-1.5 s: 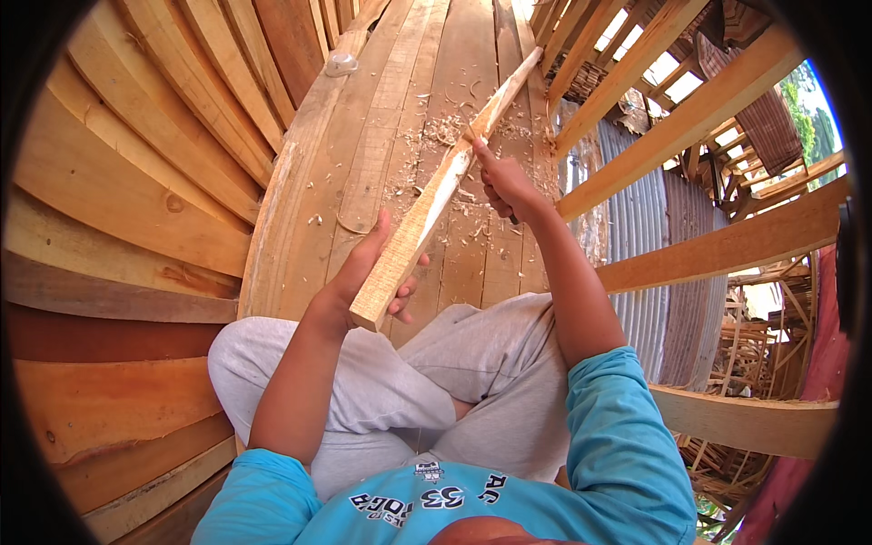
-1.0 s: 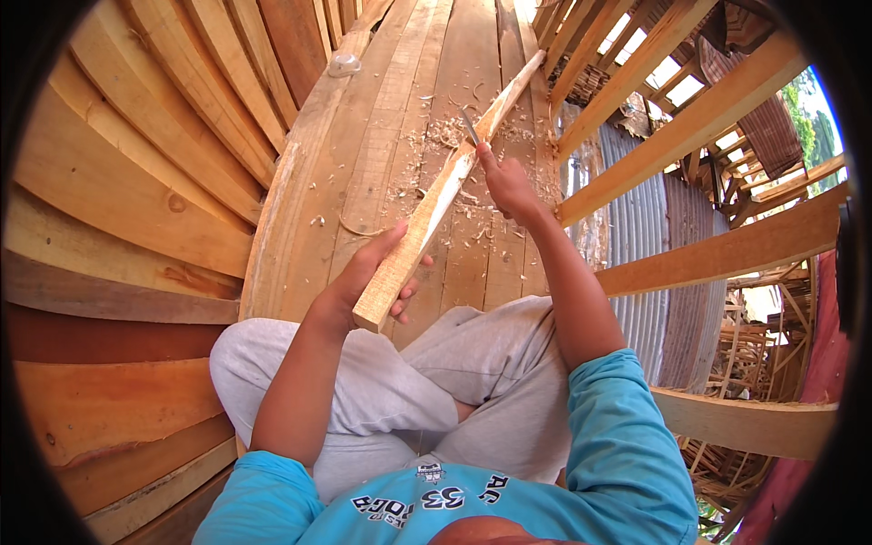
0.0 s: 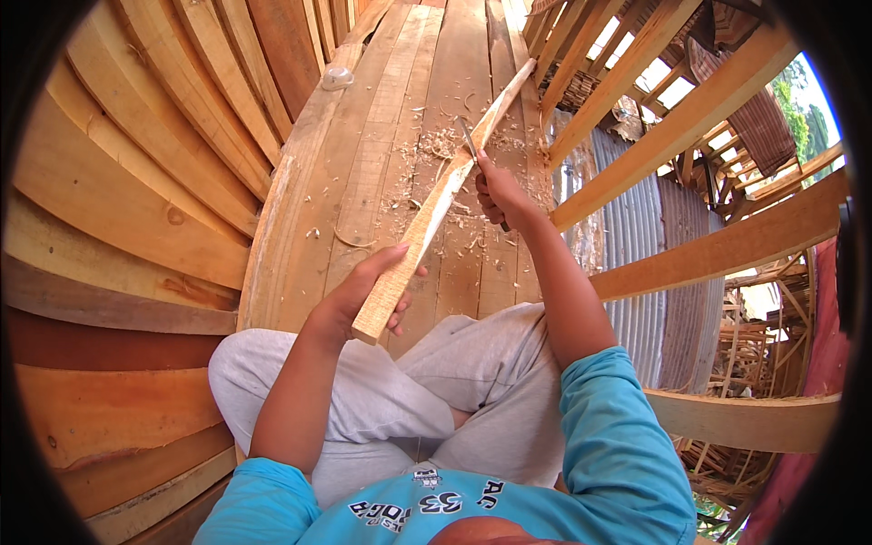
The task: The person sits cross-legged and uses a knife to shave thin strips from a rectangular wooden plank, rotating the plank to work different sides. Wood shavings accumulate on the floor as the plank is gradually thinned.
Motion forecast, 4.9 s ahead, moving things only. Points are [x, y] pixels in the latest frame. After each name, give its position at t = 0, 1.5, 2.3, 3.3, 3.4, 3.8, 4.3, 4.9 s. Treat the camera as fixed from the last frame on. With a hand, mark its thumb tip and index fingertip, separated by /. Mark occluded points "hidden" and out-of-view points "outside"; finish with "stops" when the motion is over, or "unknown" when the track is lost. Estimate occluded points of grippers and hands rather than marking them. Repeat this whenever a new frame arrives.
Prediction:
tapered wooden plank: [441, 195] [453, 195] [459, 200] stops
knife with dark handle: [476, 155] [465, 198] [428, 241] [443, 271] [456, 244] [470, 232] [447, 256] [450, 255]
left hand: [400, 243]/[424, 276] [396, 241]/[391, 249] [378, 231]/[351, 235] [354, 213]/[325, 231] [357, 221]/[335, 235] [429, 288]/[419, 288] [435, 320]/[437, 322] [435, 308]/[436, 307]
right hand: [481, 154]/[494, 191] [425, 206]/[443, 224] [447, 252]/[444, 248] [455, 267]/[466, 266] [463, 254]/[479, 258] [480, 234]/[490, 237] [468, 263]/[473, 258] [464, 264]/[473, 262]

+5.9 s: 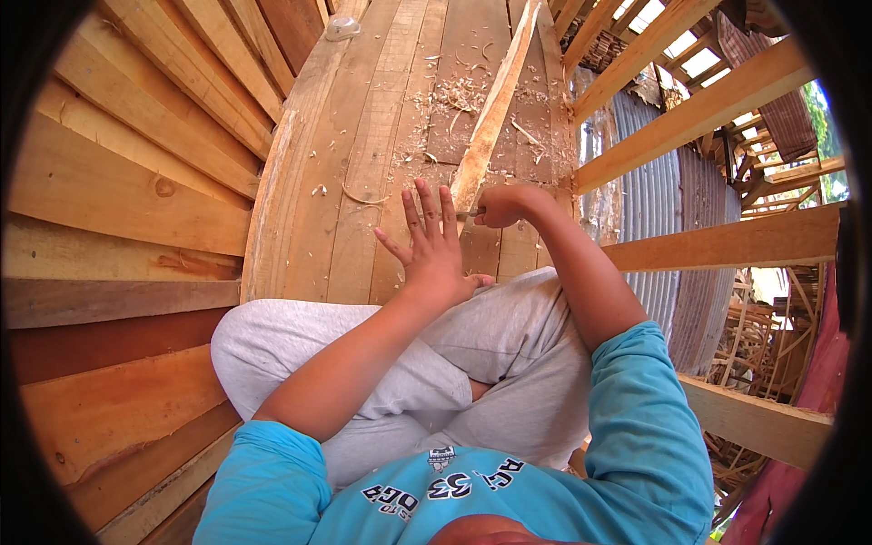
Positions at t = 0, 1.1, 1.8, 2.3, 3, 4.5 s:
tapered wooden plank: [482, 142] [482, 142] [485, 134] [478, 116] [483, 124] [405, 99]
knife with dark handle: [470, 213] [457, 213] [470, 204] [484, 153] [499, 139] [503, 110]
left hand: [486, 284]/[438, 189] [427, 159]/[408, 209] [442, 271]/[410, 246] [424, 249]/[397, 223] [442, 197]/[467, 214] [362, 168]/[404, 167]
right hand: [482, 221]/[490, 220] [474, 220]/[491, 220] [479, 214]/[501, 223] [462, 167]/[482, 183] [474, 136]/[471, 146] [485, 135]/[497, 125]

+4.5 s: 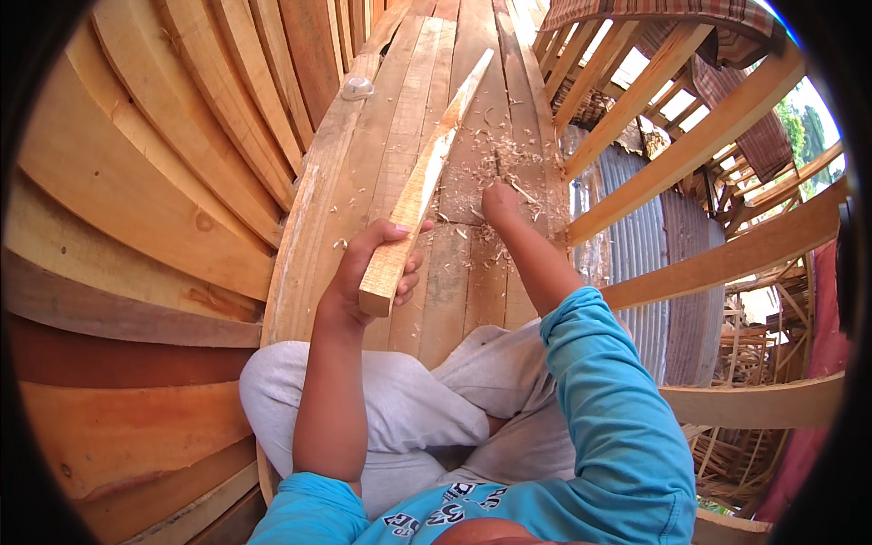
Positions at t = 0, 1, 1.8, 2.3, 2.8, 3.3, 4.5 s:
knife with dark handle: [499, 172] [546, 178] [499, 206] [551, 222] [569, 234] [484, 184] [532, 173]
right hand: [483, 195]/[494, 186] [541, 206]/[542, 193] [516, 249]/[509, 219] [531, 249]/[531, 232] [551, 259]/[552, 251] [504, 207]/[506, 190] [536, 203]/[538, 185]

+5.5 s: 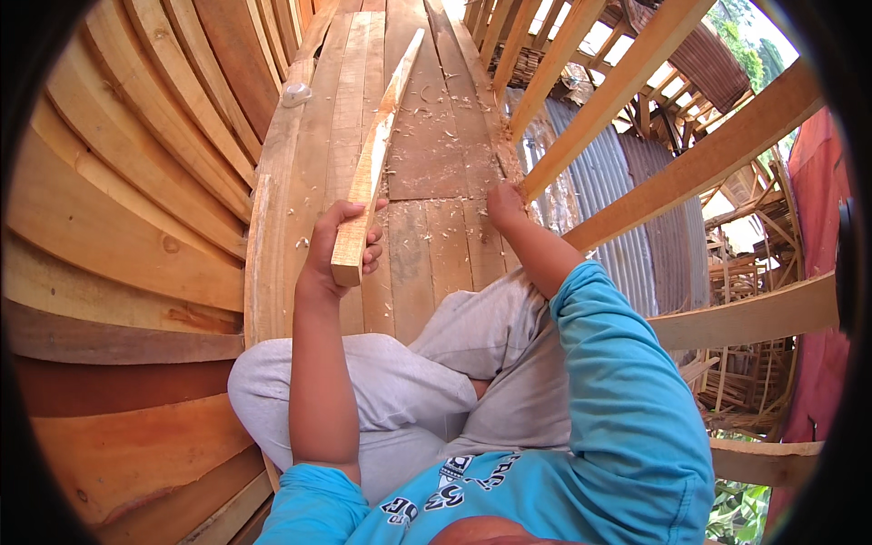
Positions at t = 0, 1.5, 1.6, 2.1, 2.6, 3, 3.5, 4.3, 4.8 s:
knife with dark handle: [500, 172] [553, 234] [520, 205] [488, 188] hidden hidden hidden [456, 182] [428, 184]
left hand: [356, 204]/[383, 206] [363, 199]/[390, 203] [355, 202]/[381, 205] [354, 204]/[379, 207] [359, 205]/[384, 207] [360, 205]/[384, 208] [361, 206]/[386, 207] [371, 213]/[394, 211] [372, 221]/[397, 217]
right hand: [488, 201]/[488, 184] [529, 246]/[537, 222] [522, 242]/[529, 222] [482, 221]/[484, 219] [483, 225]/[483, 226] [495, 246]/[497, 244] [497, 243]/[501, 241] [467, 211]/[465, 197] [458, 207]/[445, 178]

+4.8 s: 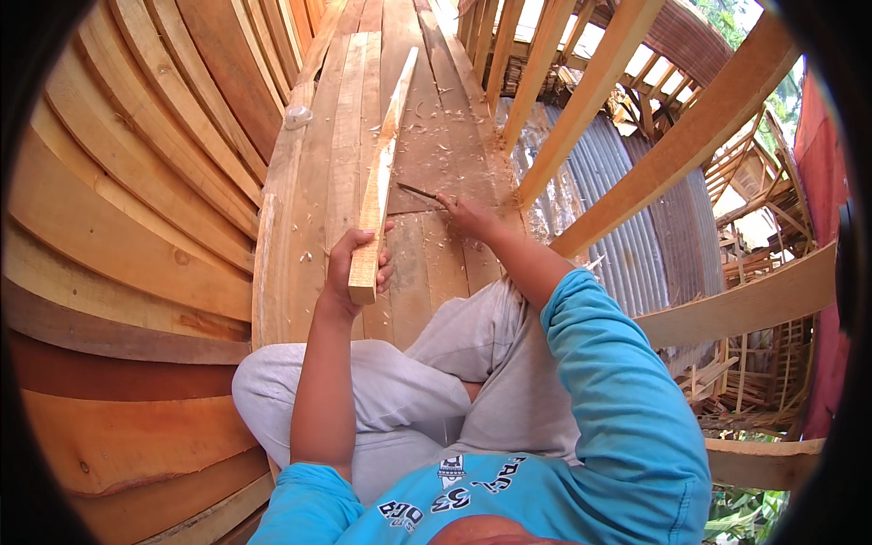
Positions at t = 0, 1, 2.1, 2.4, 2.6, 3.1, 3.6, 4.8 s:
tapered wooden plank: [380, 163] [387, 159] [385, 158] [387, 159] [387, 160] [397, 172] [394, 179] [382, 186]
knife with dark handle: [431, 196] [507, 160] [492, 144] [492, 135] [487, 150] [498, 138] [466, 144] [403, 165]
left hand: [366, 230]/[392, 226] [372, 228]/[399, 222] [372, 231]/[398, 226] [371, 230]/[399, 225] [369, 227]/[399, 221] [359, 248]/[402, 243] [332, 257]/[384, 256] [325, 239]/[378, 249]
right hand: [461, 217]/[448, 190] [503, 187]/[510, 166] [493, 170]/[500, 142] [490, 167]/[499, 146] [481, 161]/[492, 157] [493, 141]/[489, 153] [464, 149]/[458, 159] [417, 176]/[421, 189]

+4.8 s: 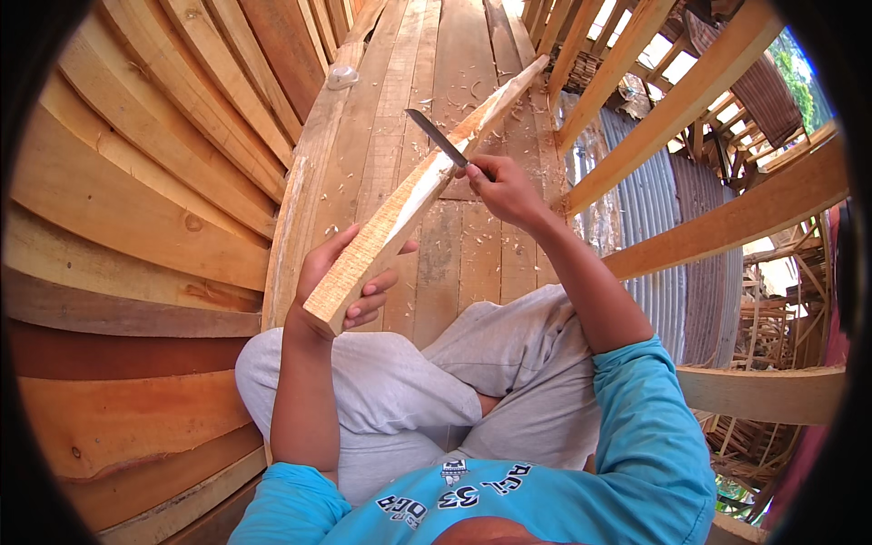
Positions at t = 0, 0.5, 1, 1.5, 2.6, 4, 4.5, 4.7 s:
knife with dark handle: [452, 153] [441, 163] [461, 175] [495, 130] [465, 141] [524, 118] [566, 180] [595, 120]
right hand: [466, 167]/[468, 181] [443, 173]/[457, 197] [457, 162]/[476, 193] [497, 139]/[505, 167] [469, 145]/[485, 184] [530, 111]/[534, 154] [551, 164]/[575, 185] [587, 139]/[595, 138]

